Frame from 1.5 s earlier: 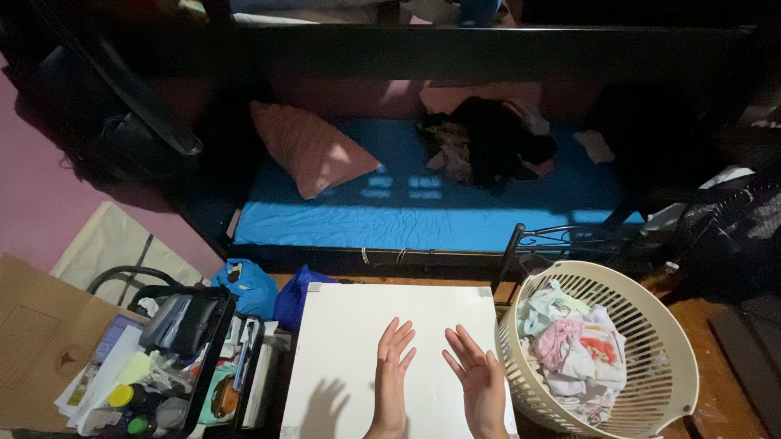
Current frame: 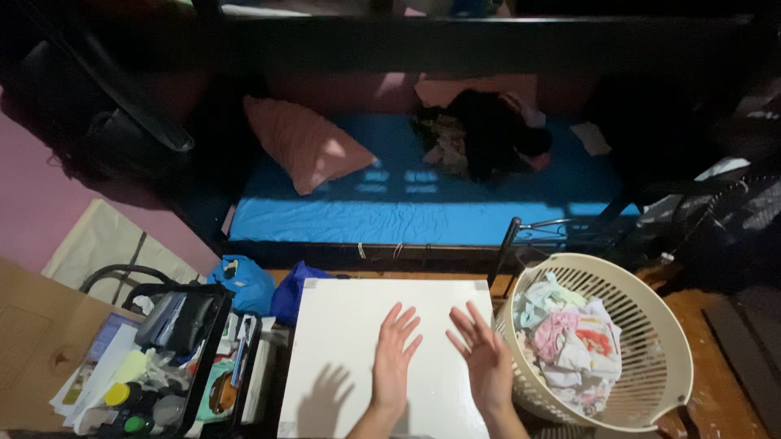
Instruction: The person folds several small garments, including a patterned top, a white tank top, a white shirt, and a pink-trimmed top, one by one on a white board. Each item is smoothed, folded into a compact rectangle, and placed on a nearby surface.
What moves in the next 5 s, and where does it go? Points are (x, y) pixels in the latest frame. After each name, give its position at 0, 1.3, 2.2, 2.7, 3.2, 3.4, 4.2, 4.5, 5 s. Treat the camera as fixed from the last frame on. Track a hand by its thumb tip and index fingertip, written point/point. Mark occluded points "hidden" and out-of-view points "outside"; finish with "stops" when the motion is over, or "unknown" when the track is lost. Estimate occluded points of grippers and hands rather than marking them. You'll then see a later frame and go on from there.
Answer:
white cartoon-print top with teal collar: (592, 345) (592, 345) (592, 345) (592, 345) (592, 345) (592, 345) (614, 362) (609, 369) (640, 373)
left hand: (383, 329)/(400, 303) (386, 303)/(399, 279) (384, 299)/(404, 280) (387, 293)/(413, 276) (492, 304)/(520, 301) (540, 319)/(567, 321) (612, 347)/(611, 340) (615, 369)/(608, 362) (643, 350)/(644, 346)
right hand: (497, 329)/(467, 302) (481, 303)/(470, 278) (489, 294)/(466, 274) (511, 314)/(490, 285) (632, 399)/(617, 362) (698, 437)/(681, 395) (697, 407)/(675, 393) (677, 410)/(661, 398) (704, 400)/(714, 385)

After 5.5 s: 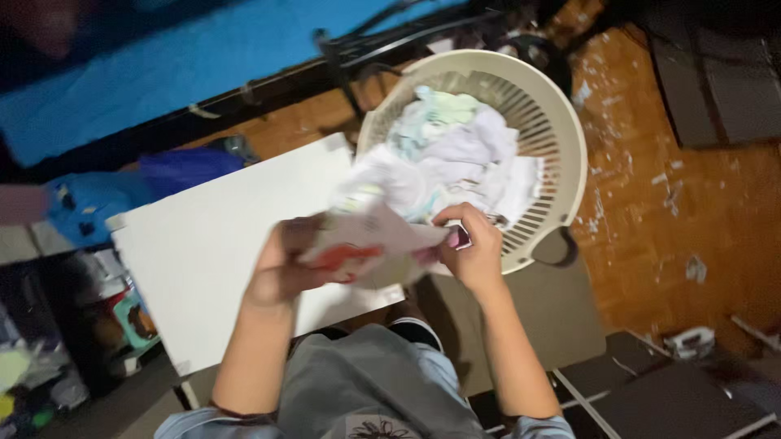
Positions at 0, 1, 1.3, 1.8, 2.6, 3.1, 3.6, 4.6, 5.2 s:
white cartoon-print top with teal collar: (372, 238) (223, 325) (238, 311) (240, 331) (235, 227) (267, 257) (266, 256) (257, 252) (275, 250)
left hand: (318, 288)/(342, 254) (183, 335)/(220, 317) (214, 334)/(230, 340) (160, 339)/(179, 324) (186, 291)/(185, 295) (228, 286)/(225, 287) (231, 262)/(232, 274) (199, 239)/(190, 235) (236, 241)/(228, 239)
right hand: (450, 235)/(440, 218) (279, 274)/(258, 296) (262, 317)/(261, 293) (317, 306)/(318, 304) (321, 265)/(328, 254) (320, 275)/(331, 275) (262, 281)/(259, 260) (250, 278)/(247, 250) (276, 282)/(268, 255)

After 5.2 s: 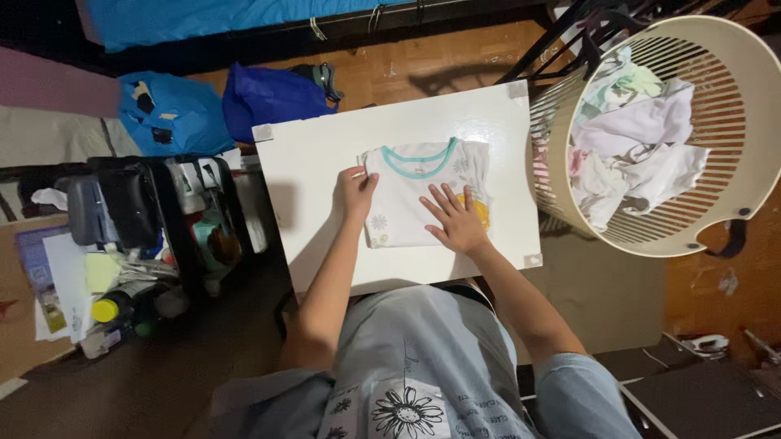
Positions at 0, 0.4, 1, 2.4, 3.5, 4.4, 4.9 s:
white cartoon-print top with teal collar: (426, 194) (420, 194) (419, 198) (433, 190) (432, 194) (421, 195) (399, 195)
left hand: (375, 178)/(362, 174) (366, 210)/(353, 204) (412, 235)/(403, 203) (493, 159)/(492, 160) (504, 147)/(507, 131) (458, 228)/(450, 193) (369, 189)/(382, 181)
right hand: (426, 227)/(422, 198) (426, 225)/(423, 196) (437, 222)/(436, 192) (447, 223)/(449, 201) (444, 227)/(445, 210) (469, 203)/(484, 190) (387, 218)/(395, 167)

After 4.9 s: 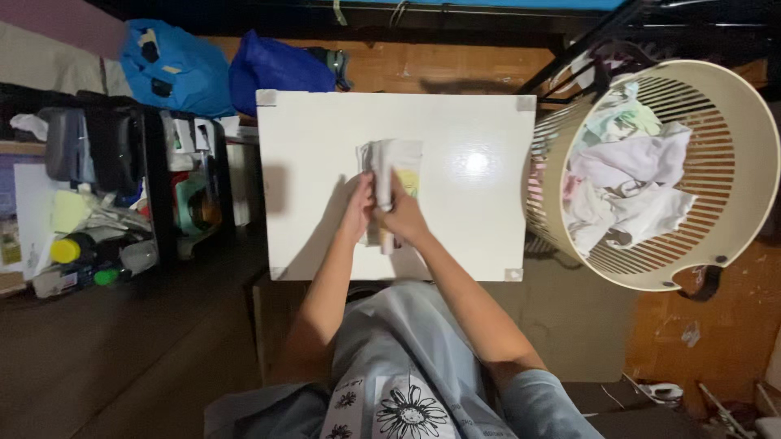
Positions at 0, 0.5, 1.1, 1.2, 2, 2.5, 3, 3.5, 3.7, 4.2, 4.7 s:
white cartoon-print top with teal collar: (390, 191) (384, 193) (425, 194) (430, 195) (444, 197) (440, 193) (443, 193) (441, 195) (443, 194) (445, 176) (448, 175)
left hand: (362, 181)/(376, 176) (372, 192)/(369, 184) (407, 196)/(402, 180) (407, 195)/(398, 171) (475, 157)/(472, 155) (449, 200)/(455, 173) (432, 209)/(439, 182) (420, 246)/(428, 237) (418, 244)/(428, 237) (424, 167)/(422, 164) (426, 165)/(426, 137)
right hand: (375, 211)/(391, 163) (380, 201)/(390, 172) (410, 207)/(430, 177) (417, 208)/(437, 178) (423, 227)/(429, 198) (420, 220)/(433, 189) (440, 216)/(452, 186) (448, 227)/(456, 194) (448, 230)/(457, 193) (486, 187)/(474, 185) (471, 177)/(471, 182)

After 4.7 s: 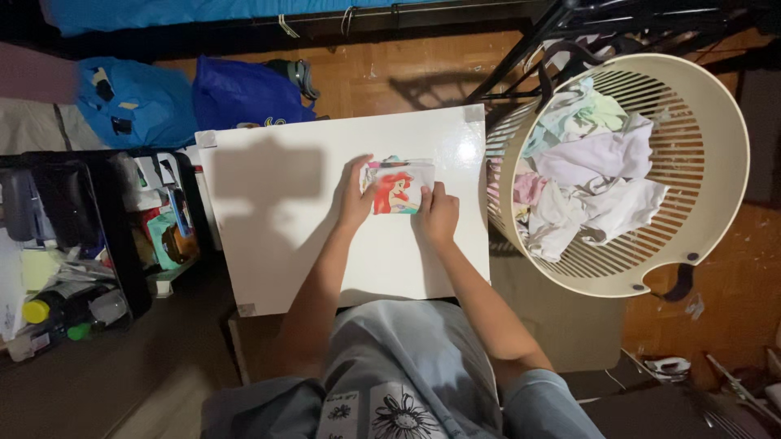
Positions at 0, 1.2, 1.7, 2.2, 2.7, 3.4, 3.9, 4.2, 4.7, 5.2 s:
white cartoon-print top with teal collar: (399, 188) (393, 199) (389, 199) (388, 200) (390, 201) (387, 199) (383, 202) (381, 200) (389, 205) (416, 234)
left hand: (376, 180)/(370, 153) (360, 212)/(357, 216) (373, 209)/(369, 202) (387, 213)/(392, 191) (390, 217)/(371, 183) (368, 209)/(357, 193) (380, 214)/(376, 186) (380, 216)/(376, 187) (375, 216)/(353, 193) (401, 223)/(393, 213)
right hand: (424, 187)/(426, 191) (414, 205)/(427, 183) (403, 209)/(417, 181) (382, 201)/(400, 173) (388, 202)/(403, 172) (387, 205)/(402, 178) (385, 202)/(395, 174) (385, 203)/(396, 175) (401, 207)/(417, 192) (418, 244)/(424, 228)

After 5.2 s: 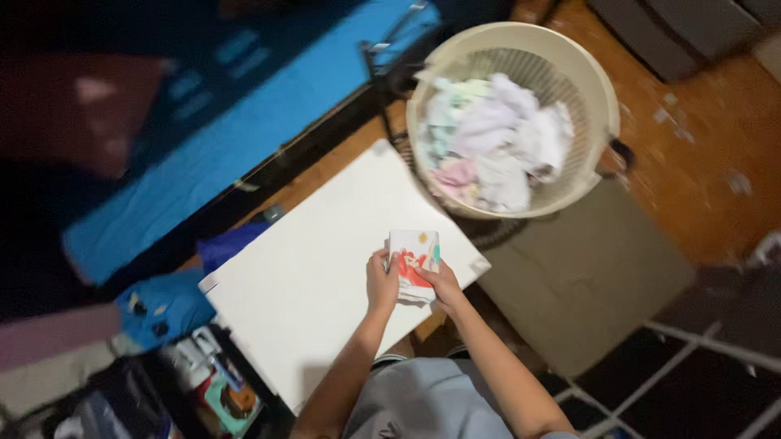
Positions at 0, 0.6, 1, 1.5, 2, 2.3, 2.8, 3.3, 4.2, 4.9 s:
white cartoon-print top with teal collar: (414, 263) (558, 262) (674, 295) (681, 286) (648, 251) (636, 240) (642, 233) stops
left hand: (395, 258)/(387, 255) (556, 261)/(545, 240) (677, 288)/(662, 270) (683, 286)/(663, 266) (647, 251)/(641, 233) (637, 242)/(616, 234) (641, 235)/(626, 232) (729, 232)/(725, 217) (560, 250)/(554, 227) (559, 208)/(557, 204)
right hand: (417, 268)/(417, 255) (571, 270)/(574, 256) (694, 302)/(692, 291) (704, 294)/(704, 285) (659, 259)/(663, 250) (647, 247)/(660, 239) (667, 237)/(676, 231) (777, 237)/(774, 221) (633, 243)/(625, 224) (618, 218)/(621, 210)

